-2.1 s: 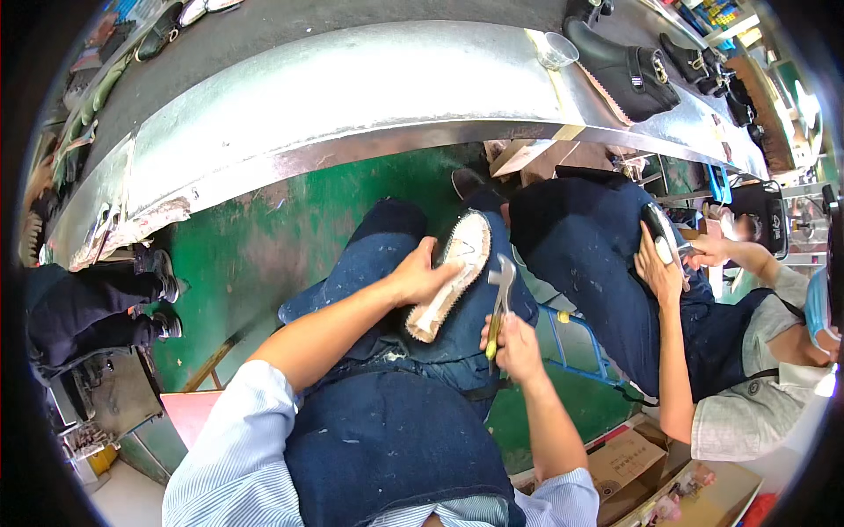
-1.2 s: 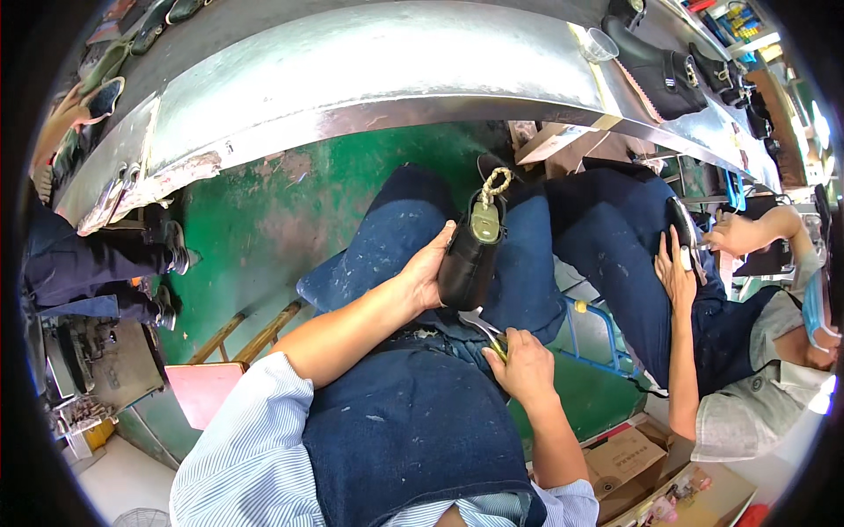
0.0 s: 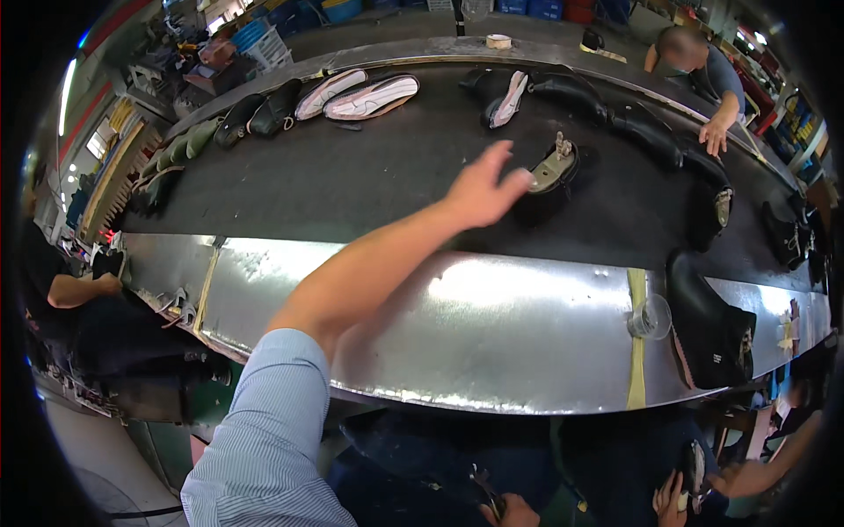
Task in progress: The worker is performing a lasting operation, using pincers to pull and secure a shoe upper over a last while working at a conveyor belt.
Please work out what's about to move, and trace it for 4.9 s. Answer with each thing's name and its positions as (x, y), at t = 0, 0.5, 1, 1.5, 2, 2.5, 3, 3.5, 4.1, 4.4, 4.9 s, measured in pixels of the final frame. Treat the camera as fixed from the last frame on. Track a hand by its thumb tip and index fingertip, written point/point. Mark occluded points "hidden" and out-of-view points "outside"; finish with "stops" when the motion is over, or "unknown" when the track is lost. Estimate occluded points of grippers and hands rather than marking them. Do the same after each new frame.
lasting pincers with yellow handles: (487, 491) (505, 476) (476, 488) (480, 506) (502, 524) outside (431, 515) (438, 513) (468, 487) (488, 494) outside
black ankle boot on a last: (372, 97) (372, 97) (381, 102) (382, 409) (458, 491) (419, 503) (401, 495) (407, 489) (424, 479) (439, 490) (440, 514)
left hand: (522, 180)/(507, 143) (359, 106)/(318, 88) (360, 99)/(364, 121) (346, 484)/(347, 398) (442, 505)/(449, 454) (427, 495)/(453, 466) (402, 481)/(417, 453) (411, 469)/(422, 442) (392, 489)/(406, 454) (399, 514)/(424, 464) outside/(487, 494)
right hand: (483, 504)/(502, 497) (496, 479)/(514, 474) (470, 501)/(486, 499) (464, 519)/(474, 516) outside outside outside outside (431, 508)/(447, 496) (450, 514)/(463, 497) outside

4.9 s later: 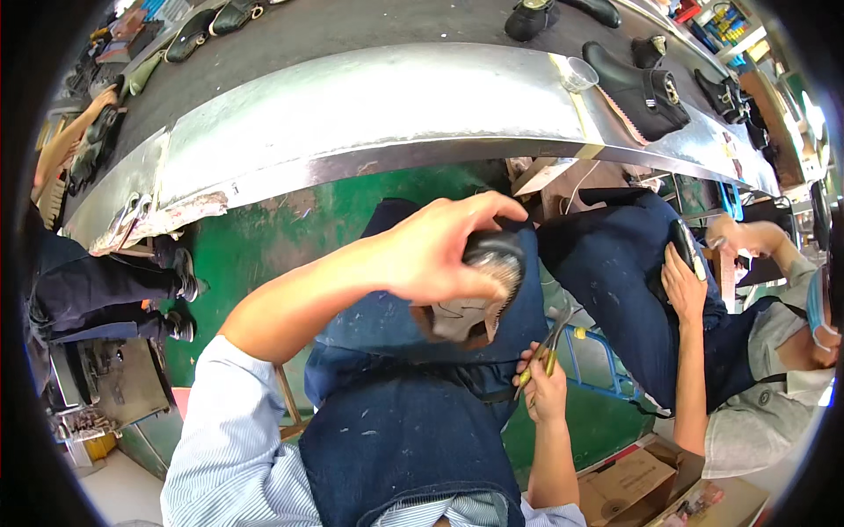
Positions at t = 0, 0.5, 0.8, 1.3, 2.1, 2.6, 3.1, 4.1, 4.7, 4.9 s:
lasting pincers with yellow handles: (546, 348) (511, 335) (510, 308) (508, 334) (517, 316) (517, 305) (548, 269) (516, 271) (503, 302) (501, 307)
black ankle boot on a last: (472, 287) (480, 296) (487, 301) (491, 300) (483, 289) (491, 292) (490, 294) (486, 297) stops
left hand: (496, 289)/(515, 214) (466, 256)/(482, 273) (467, 271)/(477, 267) (467, 285)/(475, 268) (479, 286)/(464, 246) (485, 298)/(503, 259) (483, 296)/(498, 263) (482, 299)/(503, 275) (488, 295)/(468, 250) (484, 309)/(470, 254)
right hand: (535, 358)/(534, 344) (507, 366)/(497, 357) (503, 343)/(502, 335) (524, 367)/(532, 333) (514, 348)/(510, 337) (513, 327)/(496, 326) (554, 289)/(536, 294) (526, 286)/(524, 305) (510, 323)/(515, 315) (504, 328)/(512, 325)

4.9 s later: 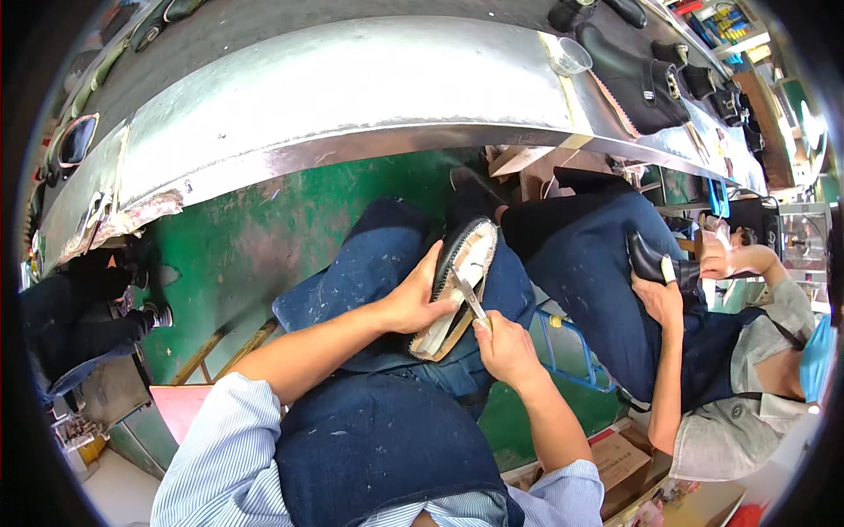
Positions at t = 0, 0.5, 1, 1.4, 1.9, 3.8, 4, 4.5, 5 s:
lasting pincers with yellow handles: (472, 300) (474, 322) (500, 322) (490, 317) (460, 331) (465, 280) (460, 310) (521, 284) (479, 278)
black ankle boot on a last: (454, 290) (454, 282) (433, 296) (432, 292) (441, 294) (432, 293) (436, 286) (445, 270) (426, 297)
left hand: (455, 304)/(440, 243) (442, 294)/(432, 245) (400, 296)/(419, 256) (423, 302)/(407, 258) (427, 331)/(407, 270) (424, 310)/(409, 262) (427, 309)/(404, 266) (426, 332)/(414, 255) (409, 326)/(419, 255)
right hand: (475, 324)/(484, 319) (472, 347)/(470, 345) (511, 328)/(480, 334) (474, 348)/(475, 339) (479, 357)/(482, 321) (473, 309)/(479, 309) (466, 336)/(472, 336) (505, 302)/(492, 292) (452, 308)/(457, 287)

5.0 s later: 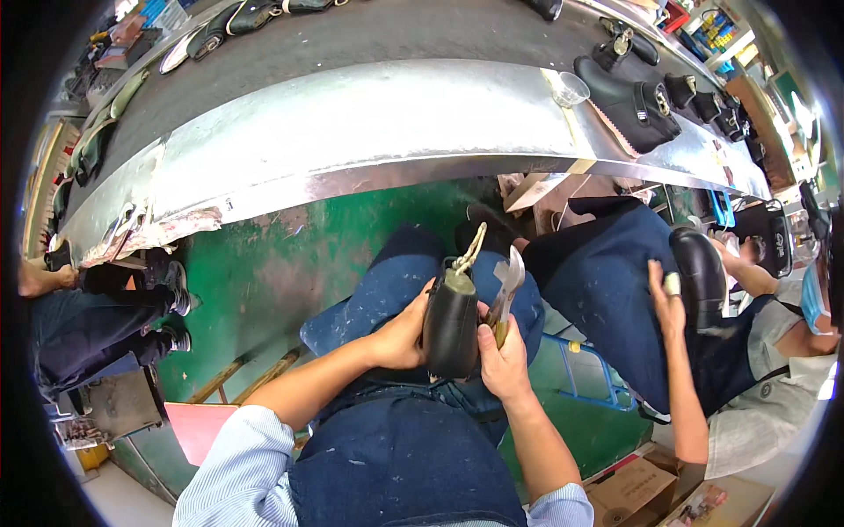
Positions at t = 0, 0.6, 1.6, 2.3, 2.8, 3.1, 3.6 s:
lasting pincers with yellow handles: (504, 296) (511, 200) (500, 134) stops
black ankle boot on a last: (452, 320) (434, 335) (458, 295) (299, 266) (305, 16) (301, 31) (342, 20)
left hand: (437, 347)/(447, 277) (440, 360)/(424, 303) (445, 250)/(464, 268) (201, 317)/(242, 235) (293, 14)/(288, 12) (275, 47)/(244, 30) outside
right hand: (479, 326)/(483, 307) (506, 240)/(525, 219) (481, 262)/(463, 257) (504, 341)/(557, 246) (511, 304)/(528, 292) (511, 284)/(527, 274) (496, 306)/(503, 292)

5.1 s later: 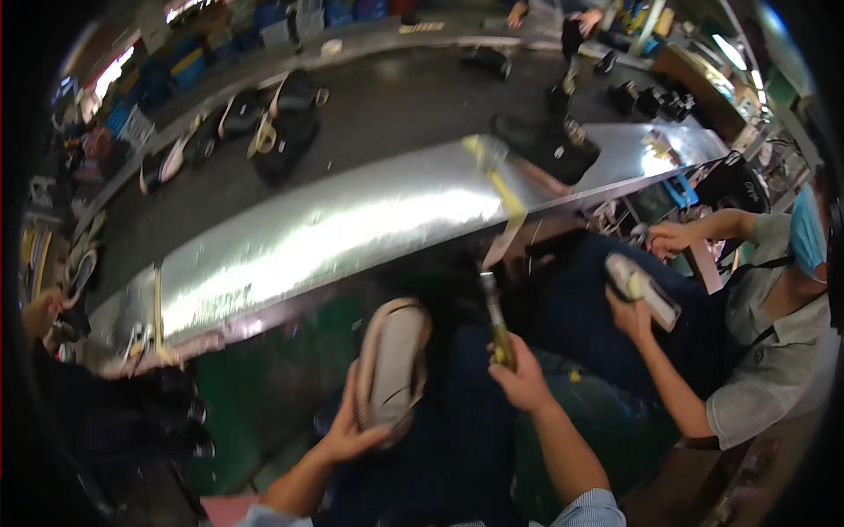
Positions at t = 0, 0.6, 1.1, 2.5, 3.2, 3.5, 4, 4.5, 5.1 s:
lasting pincers with yellow handles: (496, 320) (520, 406) (451, 408) (456, 391) (472, 391) (495, 388) (470, 342) (454, 339) (461, 329)
black ankle boot on a last: (392, 369) (461, 392) (407, 400) (437, 392) (435, 394) (436, 393) (442, 407) (434, 395) (446, 380)
left hand: (389, 434)/(352, 362) (488, 357)/(473, 334) (406, 385)/(410, 336) (425, 382)/(444, 318) (442, 357)/(451, 324) (439, 347)/(448, 323) (442, 440)/(443, 396) (440, 426)/(436, 378) (445, 415)/(425, 365)
right hand: (492, 361)/(494, 339) (513, 428)/(505, 421) (466, 446)/(456, 424) (449, 405)/(441, 410) (469, 399)/(449, 399) (486, 416)/(480, 403) (455, 376)/(455, 352) (447, 401)/(449, 348) (454, 390)/(460, 328)

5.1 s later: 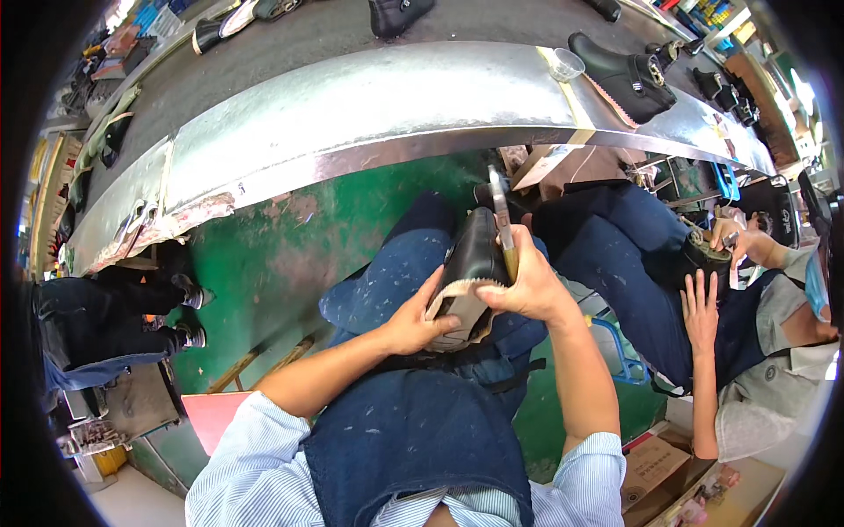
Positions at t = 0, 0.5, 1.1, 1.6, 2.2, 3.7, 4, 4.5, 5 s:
lasting pincers with yellow handles: (502, 224) (522, 253) (520, 291) (500, 330) (493, 330) (503, 320) (507, 282) (519, 251) (492, 303)
black ankle boot on a last: (468, 283) (466, 282) (473, 303) (472, 293) stops
left hand: (459, 323)/(444, 266) (459, 283)/(464, 262) (449, 303)/(473, 284) (466, 326)/(447, 278) (469, 339)/(446, 276) (458, 278)/(458, 266) (469, 287)/(465, 255) (480, 296)/(488, 263) (452, 314)/(442, 294)
right hand: (480, 293)/(495, 228) (478, 290)/(499, 258) (489, 315)/(493, 283) (519, 361)/(518, 333) (514, 357)/(504, 325) (515, 347)/(516, 320) (517, 305)/(519, 286) (525, 279)/(522, 278) (503, 321)/(508, 324)

